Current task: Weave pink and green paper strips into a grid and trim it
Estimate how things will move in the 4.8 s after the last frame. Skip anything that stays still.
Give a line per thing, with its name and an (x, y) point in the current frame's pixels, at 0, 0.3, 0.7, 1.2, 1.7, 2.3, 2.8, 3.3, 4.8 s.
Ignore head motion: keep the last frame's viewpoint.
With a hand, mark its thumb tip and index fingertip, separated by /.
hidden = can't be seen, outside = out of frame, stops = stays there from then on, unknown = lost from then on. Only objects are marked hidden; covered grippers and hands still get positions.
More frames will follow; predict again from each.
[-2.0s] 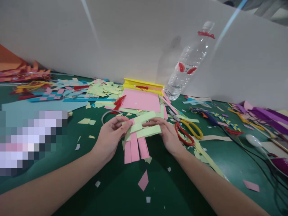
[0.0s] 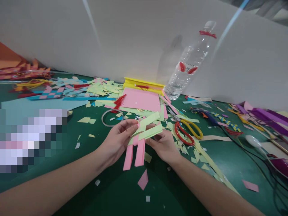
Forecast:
pink and green woven paper strips: (140, 134) (139, 136) (139, 133) (141, 126) (139, 123) (139, 125) (147, 122) (145, 125) (141, 127)
left hand: (140, 126)/(137, 123) (145, 132)/(143, 128) (142, 136)/(140, 125) (143, 133)/(138, 123) (137, 127)/(133, 121) (139, 128)/(134, 123) (138, 125)/(135, 120) (142, 130)/(140, 132) (142, 130)/(135, 140)
right hand: (142, 140)/(139, 134) (143, 135)/(142, 132) (145, 133)/(144, 132) (147, 131)/(144, 128) (149, 127)/(148, 122) (146, 130)/(143, 130) (148, 127)/(146, 126) (148, 130)/(145, 129) (148, 129)/(145, 131)

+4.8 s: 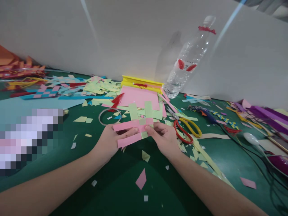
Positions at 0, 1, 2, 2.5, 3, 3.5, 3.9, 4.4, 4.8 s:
pink and green woven paper strips: (139, 126) (147, 117) (144, 120) (142, 120) (139, 123) (139, 124) stops
left hand: (139, 129)/(133, 139) (132, 121)/(135, 121) (139, 130)/(137, 132) (137, 127)/(134, 137) (136, 125)/(135, 124) (135, 126)/(137, 125) (135, 126)/(136, 127) (136, 127)/(136, 126) (135, 125)/(134, 129)
right hand: (146, 128)/(143, 130) (153, 120)/(150, 122) (146, 127)/(143, 121) (143, 129)/(141, 124) (139, 133)/(139, 134) (138, 134)/(140, 139) (138, 135)/(140, 141) (138, 135)/(137, 136) (138, 136)/(138, 125)

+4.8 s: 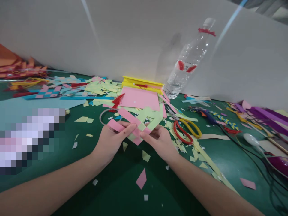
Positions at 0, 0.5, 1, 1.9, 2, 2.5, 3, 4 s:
right hand: (138, 136)/(139, 125) (140, 135)/(144, 142) (143, 131)/(144, 135) (139, 136)/(136, 133) (139, 136)/(137, 136) (141, 134)/(138, 131) (142, 131)/(140, 129) (141, 131)/(141, 134)

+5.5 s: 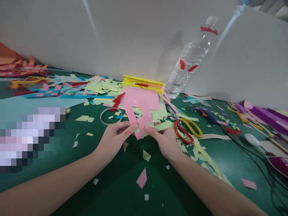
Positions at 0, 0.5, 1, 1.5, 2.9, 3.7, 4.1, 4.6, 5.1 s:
pink and green woven paper strips: (143, 123) (141, 125) (138, 128) (140, 124) (127, 126) (130, 126) (136, 133) (137, 135) (137, 136)
red and yellow handled scissors: (181, 121) (181, 121) (181, 121) (181, 121) (181, 118) (168, 130) (166, 133) (164, 134) (163, 133)
left hand: (137, 125)/(140, 127) (138, 126)/(141, 128) (136, 125)/(137, 127) (136, 123)/(141, 126) (119, 123)/(124, 121) (124, 126)/(127, 120) (130, 131)/(135, 124) (133, 134)/(138, 129) (133, 134)/(137, 129)
right hand: (145, 128)/(146, 116) (143, 130)/(142, 126) (140, 135)/(139, 129) (143, 129)/(141, 123) (181, 125)/(188, 122) (169, 139)/(171, 124) (169, 141)/(170, 125) (167, 140)/(167, 127) (169, 139)/(167, 128)

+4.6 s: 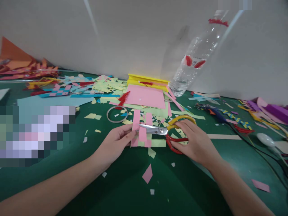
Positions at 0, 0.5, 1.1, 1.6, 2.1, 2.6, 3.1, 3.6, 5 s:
pink and green woven paper strips: (143, 133) (143, 133) (138, 124) (140, 130) (145, 134) (143, 133) (145, 136) (145, 135) (139, 125)
red and yellow handled scissors: (169, 132) (168, 131) (178, 121) (170, 129) (168, 133) (168, 131) (167, 133) (166, 131) (179, 121)
left hand: (138, 131)/(143, 126) (139, 131)/(143, 127) (131, 127)/(135, 122) (134, 126)/(138, 123) (139, 131)/(144, 126) (137, 129)/(141, 125) (140, 132)/(144, 127) (140, 132)/(142, 127) (136, 127)/(136, 123)
right hand: (172, 138)/(172, 125) (174, 137)/(173, 126) (180, 130)/(183, 120) (173, 138)/(177, 123) (170, 140)/(173, 125) (170, 140)/(173, 124) (170, 140)/(172, 125) (171, 138)/(171, 125) (176, 130)/(184, 117)

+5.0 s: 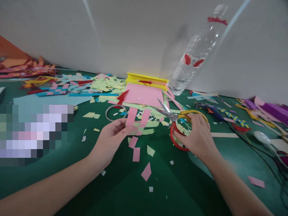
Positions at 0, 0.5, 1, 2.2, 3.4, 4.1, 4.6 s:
pink and green woven paper strips: (137, 124) (133, 129) (139, 135) (144, 137) (147, 143) (146, 147) (138, 133)
left hand: (135, 126)/(135, 122) (135, 127)/(134, 126) (140, 137)/(140, 131) (144, 135)/(145, 127) (144, 141)/(146, 142) (147, 142)/(149, 143) (137, 128)/(137, 131)
right hand: (175, 128)/(183, 116) (175, 128)/(182, 116) (176, 128)/(186, 116) (151, 135)/(148, 135) (151, 142)/(149, 141) (151, 143)/(149, 146) (177, 125)/(180, 118)

